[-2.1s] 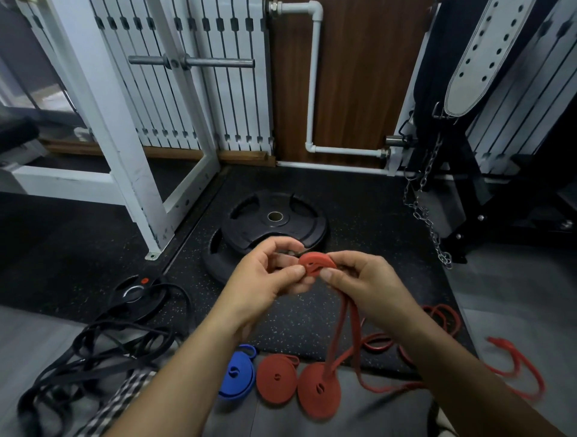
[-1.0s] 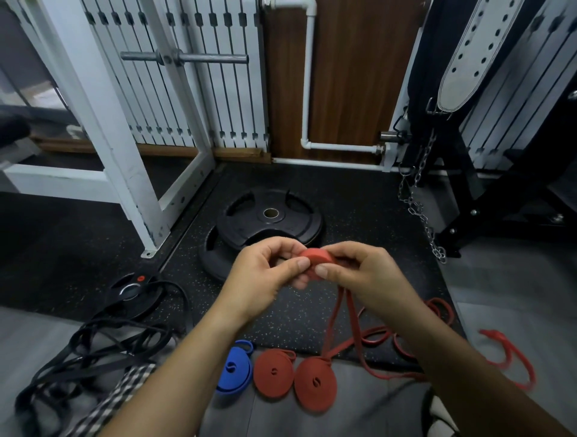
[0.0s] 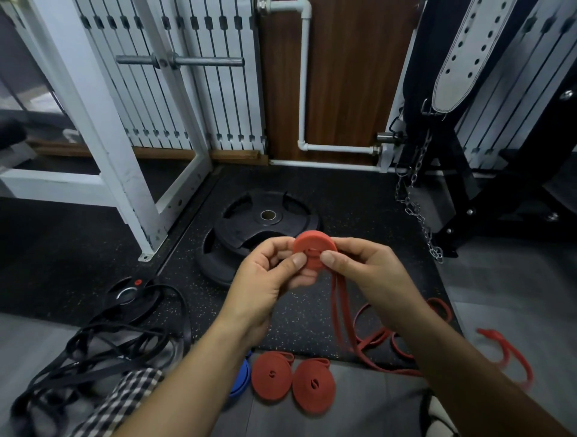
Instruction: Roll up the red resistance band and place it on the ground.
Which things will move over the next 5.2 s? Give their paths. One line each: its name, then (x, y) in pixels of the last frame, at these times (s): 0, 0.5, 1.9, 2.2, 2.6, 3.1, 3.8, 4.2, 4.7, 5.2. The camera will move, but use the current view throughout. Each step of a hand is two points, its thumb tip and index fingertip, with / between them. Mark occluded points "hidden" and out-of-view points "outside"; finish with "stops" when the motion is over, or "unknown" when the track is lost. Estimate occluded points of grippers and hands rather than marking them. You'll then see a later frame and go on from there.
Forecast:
red resistance band: (314, 250) (313, 278) (319, 262) (319, 282) (321, 287) (324, 283) (314, 294) (315, 267) (311, 285) (313, 286)
left hand: (305, 254)/(307, 245) (307, 273)/(312, 268) (313, 270)/(310, 265) (313, 270)/(316, 268) (319, 274)/(325, 270) (324, 278)/(326, 269) (316, 294)/(323, 280) (312, 265)/(314, 250) (311, 283)/(313, 270) (314, 280)/(315, 269)
right hand: (319, 256)/(310, 240) (313, 282)/(308, 273) (332, 268)/(322, 254) (324, 284)/(320, 272) (322, 286)/(319, 275) (327, 280)/(324, 274) (321, 293)/(315, 285) (319, 274)/(316, 258) (325, 282)/(320, 269) (330, 270)/(329, 265)

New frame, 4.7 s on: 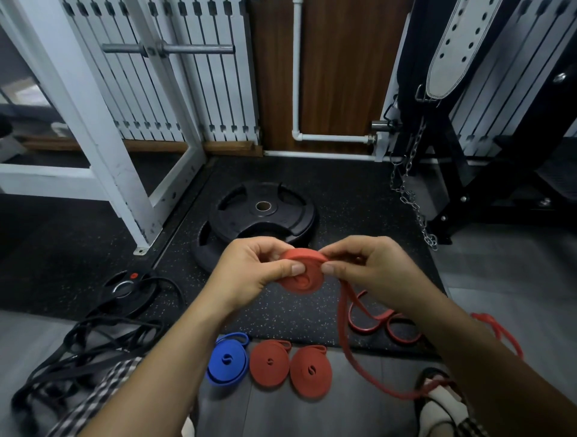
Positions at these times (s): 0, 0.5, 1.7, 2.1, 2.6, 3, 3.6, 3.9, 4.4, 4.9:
red resistance band: (304, 271) (305, 272) (316, 273) (307, 253) (309, 275) (306, 260) (303, 249) (308, 269) (305, 262) (307, 262)
left hand: (304, 270)/(305, 256) (305, 265)/(307, 255) (315, 269)/(318, 249) (296, 241)/(298, 229) (313, 246)/(316, 246) (297, 230)/(305, 231) (290, 222)/(295, 222) (321, 259)/(319, 243) (311, 242)/(308, 241) (306, 235)/(304, 221)
right hand: (317, 268)/(312, 255) (322, 256)/(321, 251) (322, 270)/(320, 261) (322, 257)/(317, 252) (320, 266)/(313, 255) (315, 259)/(313, 249) (316, 258)/(311, 255) (324, 272)/(321, 271) (322, 260)/(324, 251) (321, 255)/(313, 249)

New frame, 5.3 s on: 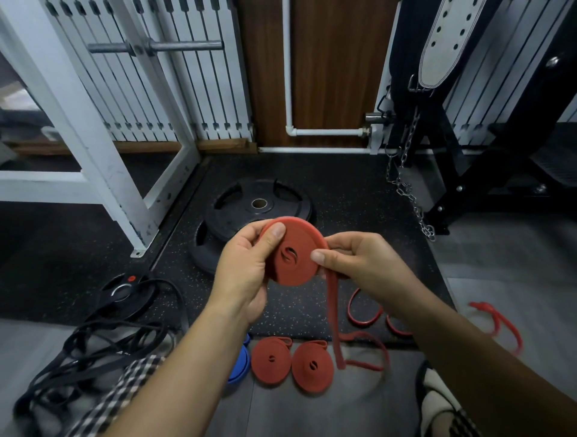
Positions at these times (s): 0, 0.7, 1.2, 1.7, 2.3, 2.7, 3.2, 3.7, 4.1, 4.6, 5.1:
red resistance band: (293, 253) (296, 269) (291, 250) (289, 256) (301, 269) (286, 244) (298, 276) (289, 247) (300, 277) (297, 269) (291, 262)
left hand: (284, 223)/(287, 222) (308, 246)/(306, 240) (281, 221)/(280, 222) (292, 228)/(291, 229) (309, 246)/(306, 227) (273, 215)/(272, 214) (307, 256)/(305, 242) (278, 218)/(277, 217) (305, 244)/(301, 221) (281, 227)/(285, 230) (283, 223)/(284, 226)
right hand: (307, 254)/(304, 250) (313, 260)/(313, 252) (307, 254)/(303, 248) (311, 253)/(307, 249) (311, 259)/(303, 247) (310, 248)/(303, 242) (309, 260)/(302, 250) (314, 238)/(309, 247) (314, 254)/(306, 252) stops

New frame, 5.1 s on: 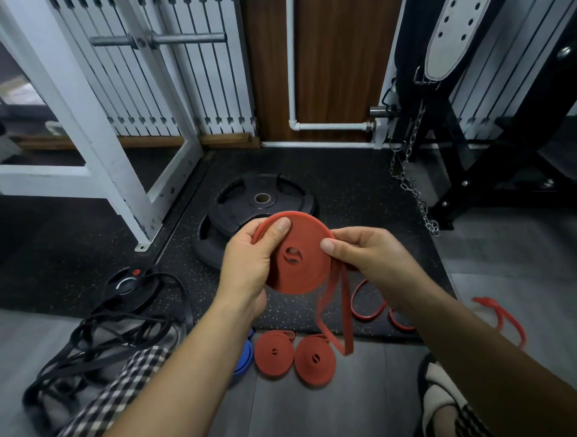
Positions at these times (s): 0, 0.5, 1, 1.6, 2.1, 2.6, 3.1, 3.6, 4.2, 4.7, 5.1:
red resistance band: (295, 255) (308, 280) (316, 283) (312, 262) (310, 262) (311, 287) (271, 261) (250, 267) (283, 288) (282, 262) (293, 247)
left hand: (287, 216)/(288, 219) (324, 250)/(320, 245) (331, 252)/(321, 249) (305, 223)/(306, 230) (304, 223)/(304, 229) (324, 246)/(328, 240) (264, 216)/(267, 215) (244, 221)/(246, 221) (297, 248)/(299, 244) (275, 216)/(276, 214) (262, 211)/(265, 210)
right hand: (319, 242)/(311, 238) (318, 254)/(310, 250) (327, 257)/(321, 252) (332, 237)/(325, 236) (330, 243)/(323, 238) (324, 261)/(316, 257) (353, 283)/(349, 277) (371, 269)/(375, 258) (314, 272)/(302, 252) (315, 245)/(305, 255) (328, 232)/(306, 240)

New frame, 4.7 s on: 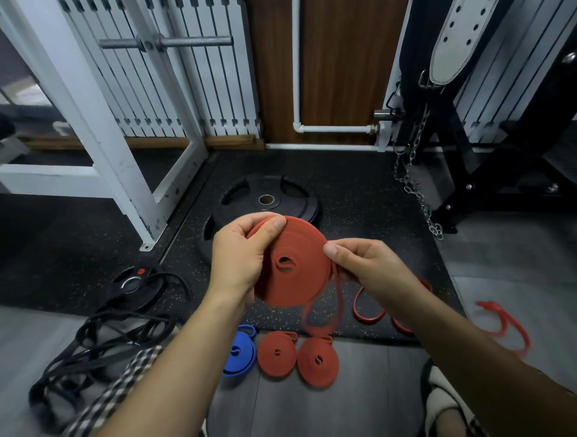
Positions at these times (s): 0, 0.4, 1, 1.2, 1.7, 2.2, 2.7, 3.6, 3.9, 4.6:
red resistance band: (289, 262) (299, 248) (310, 264) (322, 270) (326, 286) (356, 340) (365, 367) (359, 363) stops
knotted red resistance band: (424, 288) (424, 288) (424, 288) (424, 288) (424, 288) (424, 288) (424, 288) (424, 288) (416, 305) (412, 313)
left hand: (282, 217)/(284, 215) (269, 212)/(272, 211) (290, 215)/(297, 231) (301, 237)/(312, 244) (300, 261)/(308, 262) (331, 324)/(334, 327) (349, 377)/(346, 379) (354, 374)/(343, 376) (350, 372)/(339, 371) (344, 343)/(344, 341)
right hand: (321, 246)/(312, 255) (334, 233)/(313, 241) (341, 239)/(322, 245) (353, 233)/(331, 239) (366, 282)/(360, 274) (380, 342)/(380, 331) (381, 360)/(378, 351) (391, 339)/(401, 324) (384, 335)/(386, 333) (411, 325)/(409, 322)

